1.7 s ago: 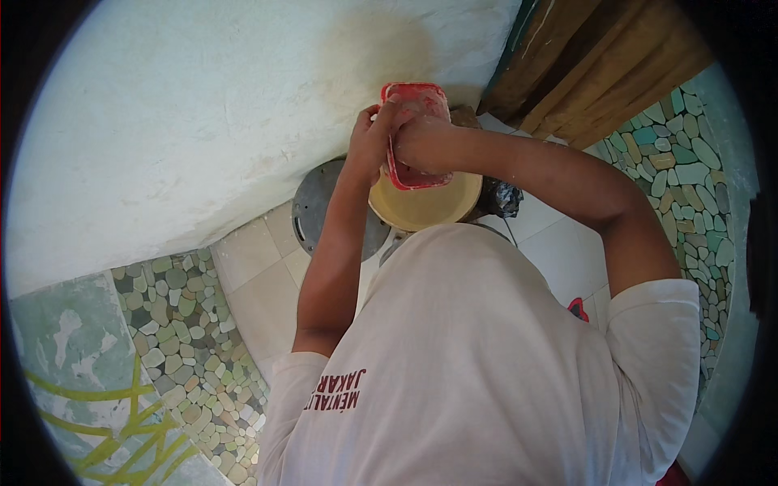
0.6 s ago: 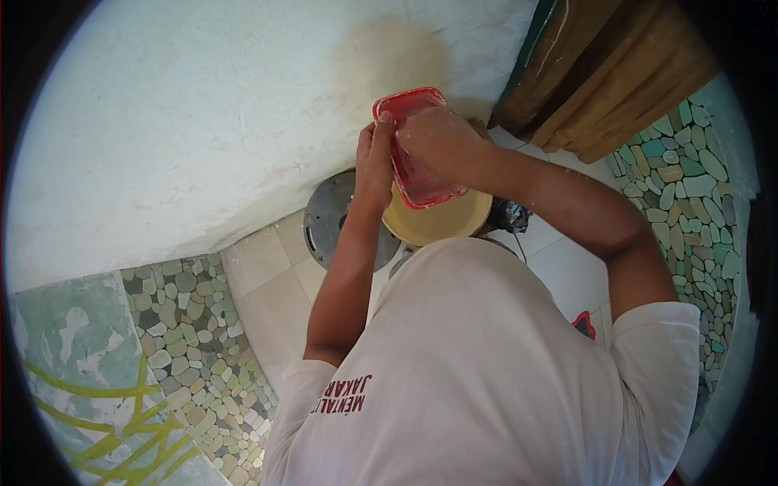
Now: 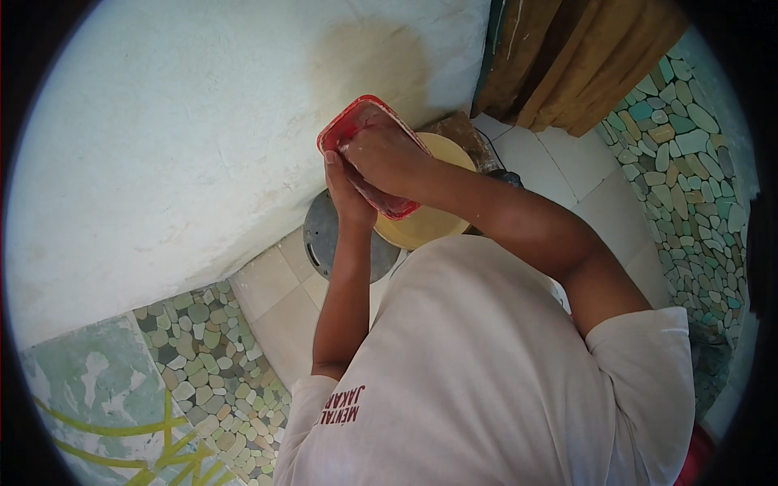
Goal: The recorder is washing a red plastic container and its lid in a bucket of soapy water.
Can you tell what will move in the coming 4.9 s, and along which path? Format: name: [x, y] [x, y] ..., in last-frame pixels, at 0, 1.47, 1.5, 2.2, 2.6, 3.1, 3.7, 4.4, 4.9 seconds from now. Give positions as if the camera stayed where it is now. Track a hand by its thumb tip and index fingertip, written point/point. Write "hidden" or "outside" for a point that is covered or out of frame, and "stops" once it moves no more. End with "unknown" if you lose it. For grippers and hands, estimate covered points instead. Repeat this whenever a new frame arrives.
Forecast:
red plastic container: [374, 156] [356, 151] [356, 151] [349, 151] [349, 152] [348, 153] [354, 153] [355, 156] [344, 153]
left hand: [324, 153]/[351, 132] [317, 211]/[325, 156] unknown
right hand: [356, 157]/[361, 163] [352, 185]/[343, 168] [352, 184]/[345, 168] [340, 183]/[330, 167] [328, 192]/[326, 171] [338, 189]/[332, 168] [337, 190]/[328, 169] [334, 195]/[324, 186] [336, 196]/[330, 177]

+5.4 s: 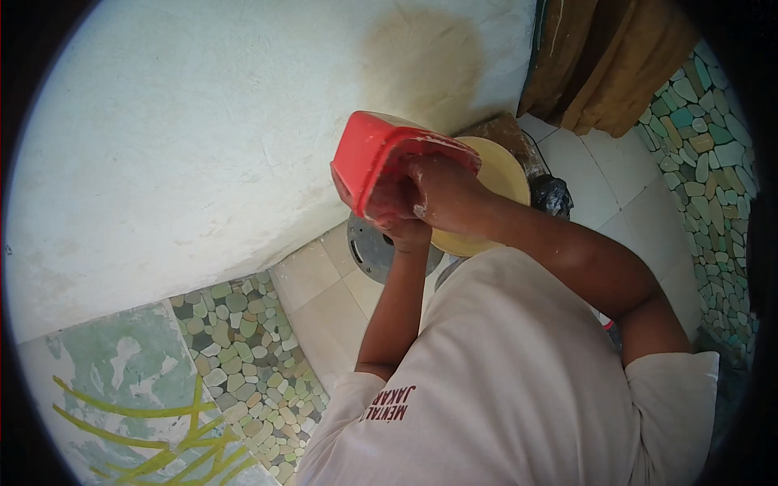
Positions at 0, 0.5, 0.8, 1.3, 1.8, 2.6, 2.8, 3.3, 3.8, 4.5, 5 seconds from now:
red plastic container: [399, 160] [401, 162] [411, 161] [455, 187] [468, 213] [469, 205] [465, 204] [462, 185] [469, 190] [474, 191] [467, 179]
left hand: [369, 227]/[362, 164] [380, 228]/[351, 168] [366, 158]/[360, 141] [424, 133]/[434, 146] [461, 151]/[451, 165] [469, 156]/[450, 161] [465, 153]/[447, 161] [450, 143]/[437, 151] [460, 148]/[440, 149] [465, 144]/[442, 143] [459, 144]/[432, 135]
right hand: [403, 198]/[395, 181] [396, 200]/[390, 181] [445, 186]/[425, 160] [475, 161]/[463, 157] [491, 182]/[489, 183] [487, 173]/[487, 169] [478, 171]/[480, 168] [495, 190]/[493, 187] [513, 195]/[502, 191] [502, 164]/[499, 159] [496, 174]/[495, 171]

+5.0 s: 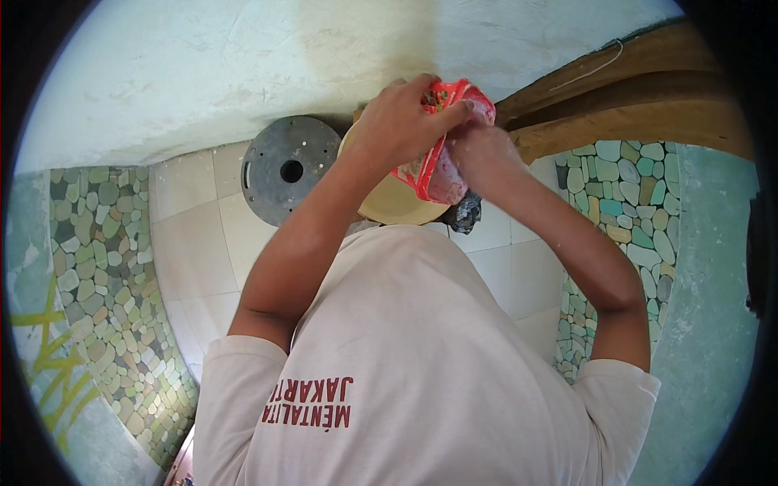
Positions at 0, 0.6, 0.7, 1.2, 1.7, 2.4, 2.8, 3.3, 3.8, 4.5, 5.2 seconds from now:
red plastic container: [442, 143] [433, 96] [433, 94] [430, 90] [408, 79] [411, 76] [411, 75] [417, 75] [386, 80] [385, 72] [390, 73]
left hand: [463, 110]/[430, 88] [430, 99]/[392, 41] [429, 103]/[380, 40] [411, 118]/[360, 47] [377, 66]/[366, 35] [367, 71]/[356, 38] [366, 70]/[361, 39] [378, 66]/[368, 39] [324, 67]/[351, 44] [309, 78]/[322, 37] [334, 73]/[321, 24]
right hand: [463, 155]/[460, 152] [461, 165]/[453, 143] [461, 167]/[454, 142] [412, 151]/[407, 151] [411, 141]/[413, 135] [391, 90]/[397, 82] [379, 84]/[377, 74] [390, 62]/[392, 64] [378, 83]/[363, 79] [362, 76]/[345, 73] [361, 109]/[357, 83]

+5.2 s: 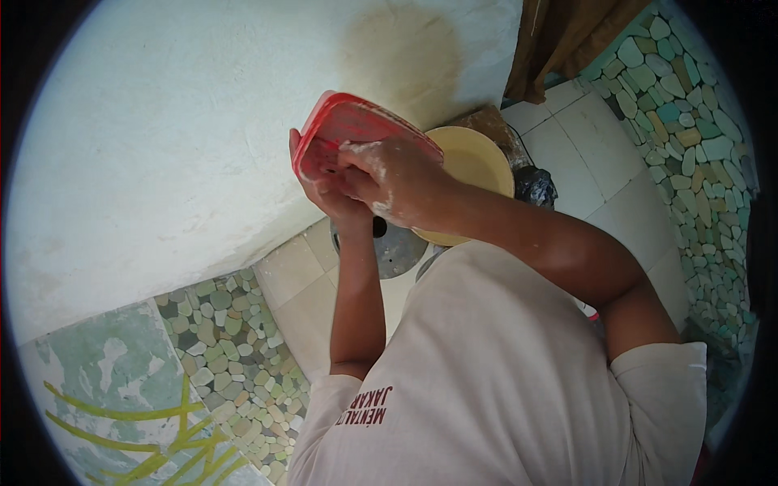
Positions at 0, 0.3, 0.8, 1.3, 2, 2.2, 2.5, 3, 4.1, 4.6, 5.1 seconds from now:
red plastic container: [361, 142] [364, 141] [357, 142] [377, 141] [411, 152] [413, 157] [413, 158] [419, 159] [419, 160] [421, 162] [422, 180]
small scraper: hidden hidden hidden hidden hidden hidden [446, 120] [463, 172] hidden hidden [432, 127]
left hand: [312, 179]/[293, 134] [356, 164]/[294, 129] [352, 177]/[287, 142] [362, 131]/[317, 119] [404, 123]/[363, 108] [408, 125]/[369, 110] [403, 124]/[367, 111] [408, 127]/[380, 115] [411, 131]/[381, 112] [411, 130]/[385, 113] [400, 126]/[410, 140]
right hand: [356, 185]/[343, 166] [443, 169]/[432, 148] [405, 202]/[402, 199] [421, 193]/[417, 189] [458, 157]/[448, 155] [458, 135]/[446, 132] [464, 131]/[452, 126] [481, 169]/[464, 165] [475, 186]/[467, 182] [464, 163]/[458, 156] [448, 129]/[429, 122]

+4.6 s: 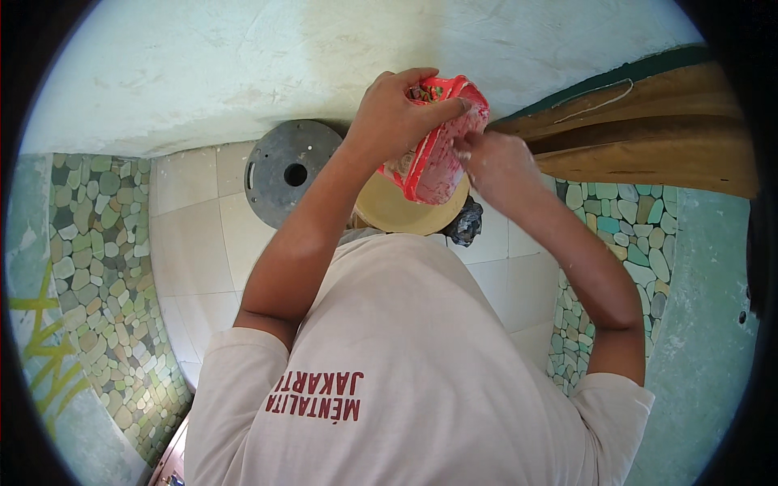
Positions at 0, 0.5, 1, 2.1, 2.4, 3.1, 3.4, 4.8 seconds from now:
red plastic container: [438, 141] [422, 156] [422, 156] [425, 156] [424, 157] [421, 161] [427, 155] [422, 154]
small scraper: hidden [469, 119] [467, 133] hidden hidden hidden [477, 140] [481, 128]
left hand: [461, 110]/[431, 79] [445, 99]/[432, 116] [462, 96]/[450, 124] [479, 111]/[437, 110] [473, 112]/[433, 114] [464, 108]/[426, 122] [470, 107]/[429, 116] [456, 105]/[419, 115]
right hand: [466, 166]/[461, 156] [479, 131]/[471, 114] [483, 144]/[477, 133] [467, 140]/[472, 143] [474, 146]/[474, 145] [471, 143]/[466, 136] [480, 139]/[475, 132] [498, 133]/[491, 129]

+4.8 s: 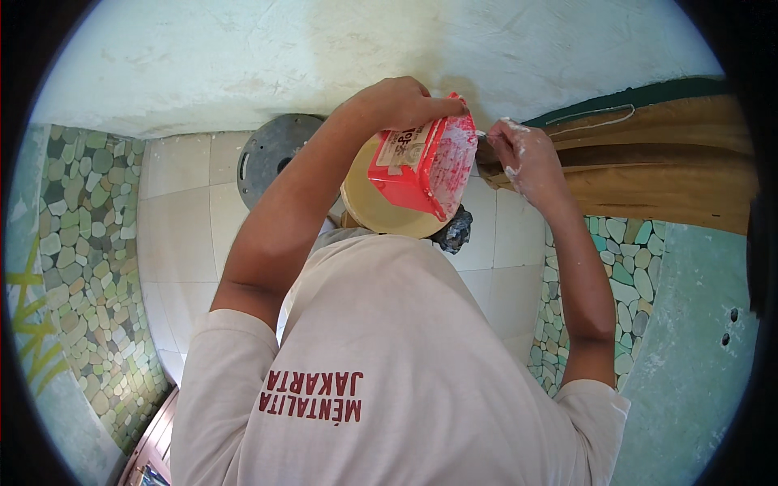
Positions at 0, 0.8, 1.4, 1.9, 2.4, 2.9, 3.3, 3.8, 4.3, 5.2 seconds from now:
red plastic container: [424, 158] [426, 159] [429, 159] [436, 162] [432, 166] [438, 157] [431, 154] [438, 151] [434, 150] [427, 146]
small scraper: [484, 139] [475, 142] [477, 142] [480, 146] [483, 150] [462, 144] [440, 149] [412, 149] [390, 141] [416, 124]
left hand: [463, 114]/[424, 120] [465, 116]/[421, 122] [459, 114]/[419, 120] [457, 116]/[422, 122] [455, 125]/[423, 127] [429, 150]/[404, 133] [412, 151]/[407, 121] [386, 124]/[413, 118] [358, 116]/[409, 114] [371, 116]/[398, 107]
right hand: [500, 144]/[494, 139] [482, 149]/[477, 136] [486, 146]/[484, 140] [489, 144]/[489, 138] [486, 149]/[486, 144] [471, 147]/[473, 142] [460, 159]/[454, 144] [427, 154]/[423, 143] [405, 148]/[403, 150] [416, 121]/[411, 114]

